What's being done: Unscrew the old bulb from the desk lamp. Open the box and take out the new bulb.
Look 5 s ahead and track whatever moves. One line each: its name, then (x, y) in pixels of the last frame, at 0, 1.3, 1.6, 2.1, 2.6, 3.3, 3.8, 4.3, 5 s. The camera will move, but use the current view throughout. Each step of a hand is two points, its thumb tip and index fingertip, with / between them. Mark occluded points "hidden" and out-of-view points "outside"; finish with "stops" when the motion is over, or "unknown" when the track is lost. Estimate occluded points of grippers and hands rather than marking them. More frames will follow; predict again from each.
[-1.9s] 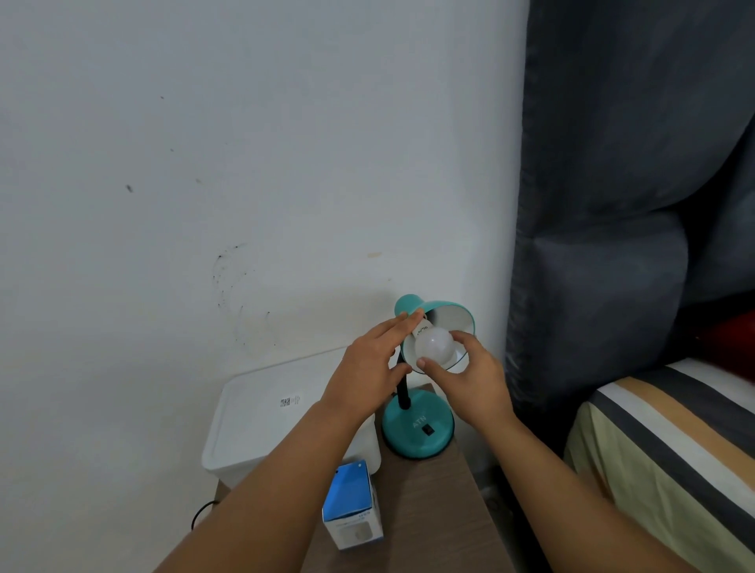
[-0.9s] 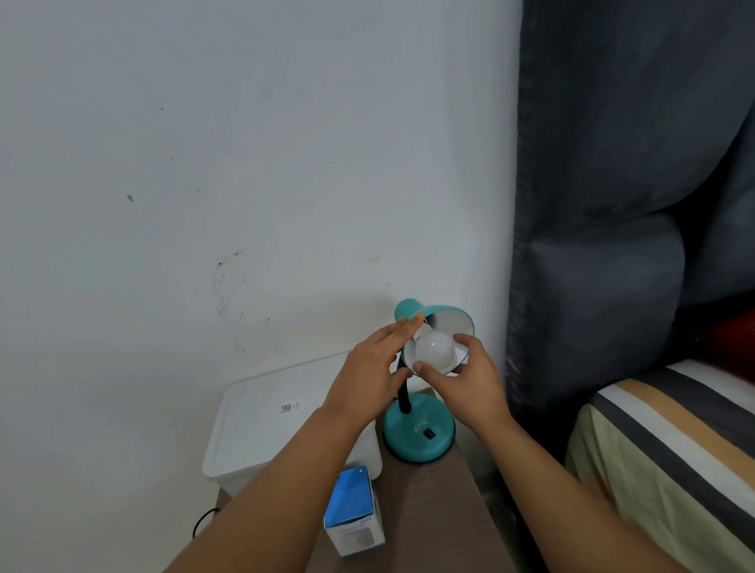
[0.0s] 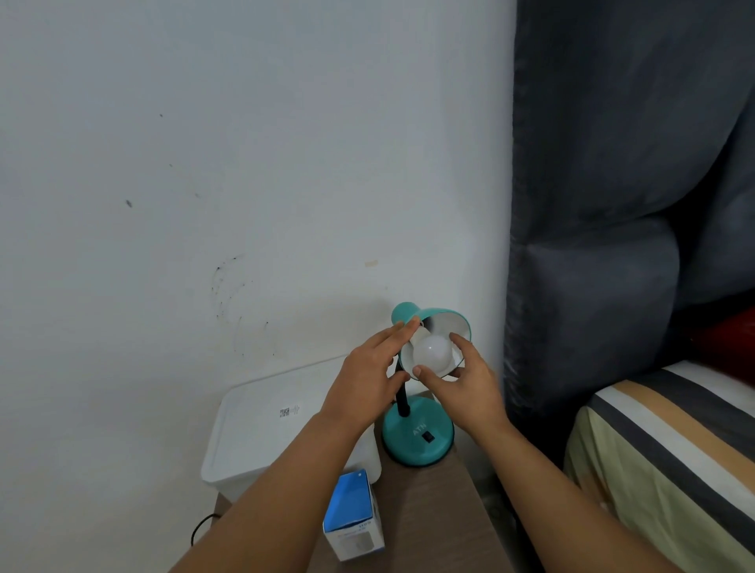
white light bulb: (433, 352) (443, 357) (441, 355) (466, 435) (412, 557) (367, 491) (356, 488) (294, 512) (294, 512)
left hand: (407, 371)/(414, 315) (409, 372)/(416, 316) (409, 373)/(414, 315) (402, 398)/(391, 345) (334, 512)/(322, 472) (382, 555)/(348, 510) (376, 538)/(345, 509) (374, 534)/(342, 506) (372, 532)/(339, 507)
right hand: (415, 366)/(447, 335) (428, 379)/(444, 338) (426, 373)/(453, 333) (458, 425)/(486, 385) (433, 523)/(456, 480) (410, 508)/(429, 473) (410, 510)/(438, 469) (371, 512)/(373, 480) (368, 509)/(367, 483)

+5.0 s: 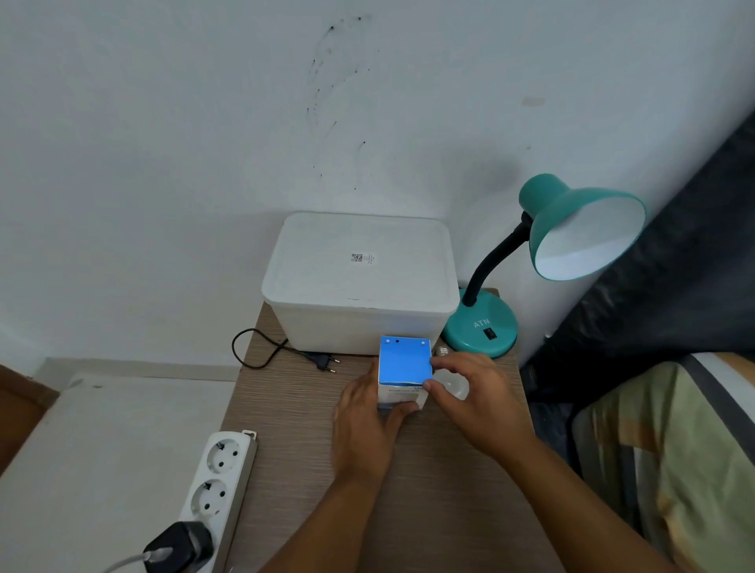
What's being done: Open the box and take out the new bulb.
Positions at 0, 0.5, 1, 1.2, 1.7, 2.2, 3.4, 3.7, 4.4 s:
white light bulb: hidden (403, 369) (403, 369) (403, 369) (403, 369) (403, 369) (402, 363) (402, 362) (412, 352)
left hand: (415, 400)/(385, 367) (418, 398)/(382, 368) (419, 399)/(382, 372) (419, 399)/(384, 373) (421, 401)/(382, 370) (402, 391)/(367, 336) (410, 378)/(379, 302) (411, 376)/(379, 301) (406, 379)/(379, 305)
right hand: (428, 383)/(429, 358) (434, 357)/(436, 338) (438, 331)/(439, 322) (440, 337)/(438, 320) (434, 367)/(433, 331) (424, 371)/(426, 326) (404, 366)/(414, 339) (394, 367)/(405, 352) (412, 350)/(417, 332)

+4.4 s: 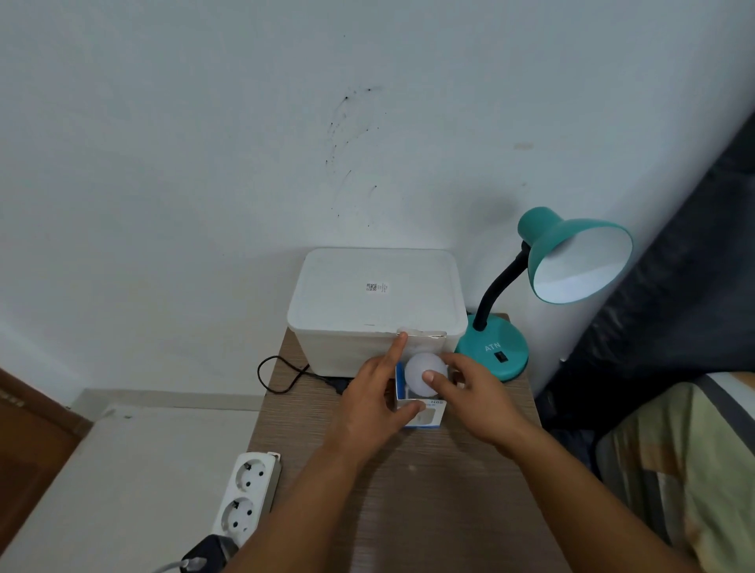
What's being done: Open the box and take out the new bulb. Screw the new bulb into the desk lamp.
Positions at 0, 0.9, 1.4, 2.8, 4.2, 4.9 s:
white light bulb: (425, 373) (485, 378) (503, 388) (592, 274) (579, 271) (586, 266)
blue and white bulb box: (421, 396) (421, 390) (421, 390) (446, 395) stops
left hand: (421, 401)/(393, 330) (420, 403)/(407, 367) (420, 395)/(405, 365) (541, 311)/(571, 213) (546, 292)/(584, 218) (544, 291)/(587, 218)
right hand: (425, 371)/(429, 355) (499, 384)/(492, 362) (514, 393)/(509, 374) (562, 293)/(607, 256) (549, 284)/(591, 246) (563, 275)/(604, 247)

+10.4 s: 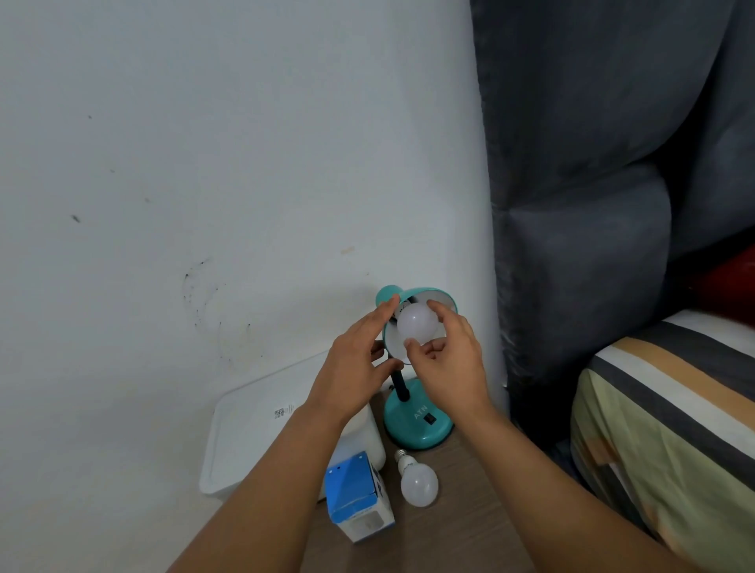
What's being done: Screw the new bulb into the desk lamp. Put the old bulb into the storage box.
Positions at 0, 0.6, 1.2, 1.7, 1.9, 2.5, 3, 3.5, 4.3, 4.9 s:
left hand: (402, 359)/(397, 295) (403, 361)/(399, 295) (403, 360)/(399, 293) (403, 359)/(400, 295) (402, 358)/(398, 294) (400, 359)/(397, 297) (400, 361)/(398, 297) (365, 387)/(348, 327) (229, 480)/(198, 447) (249, 479)/(208, 446)
right hand: (408, 338)/(430, 301) (410, 332)/(433, 310) (412, 342)/(432, 309) (404, 329)/(424, 308) (401, 335)/(423, 304) (408, 325)/(427, 311) (411, 329)/(429, 316) (435, 349)/(453, 320) (339, 456)/(358, 389) (319, 448)/(350, 376)

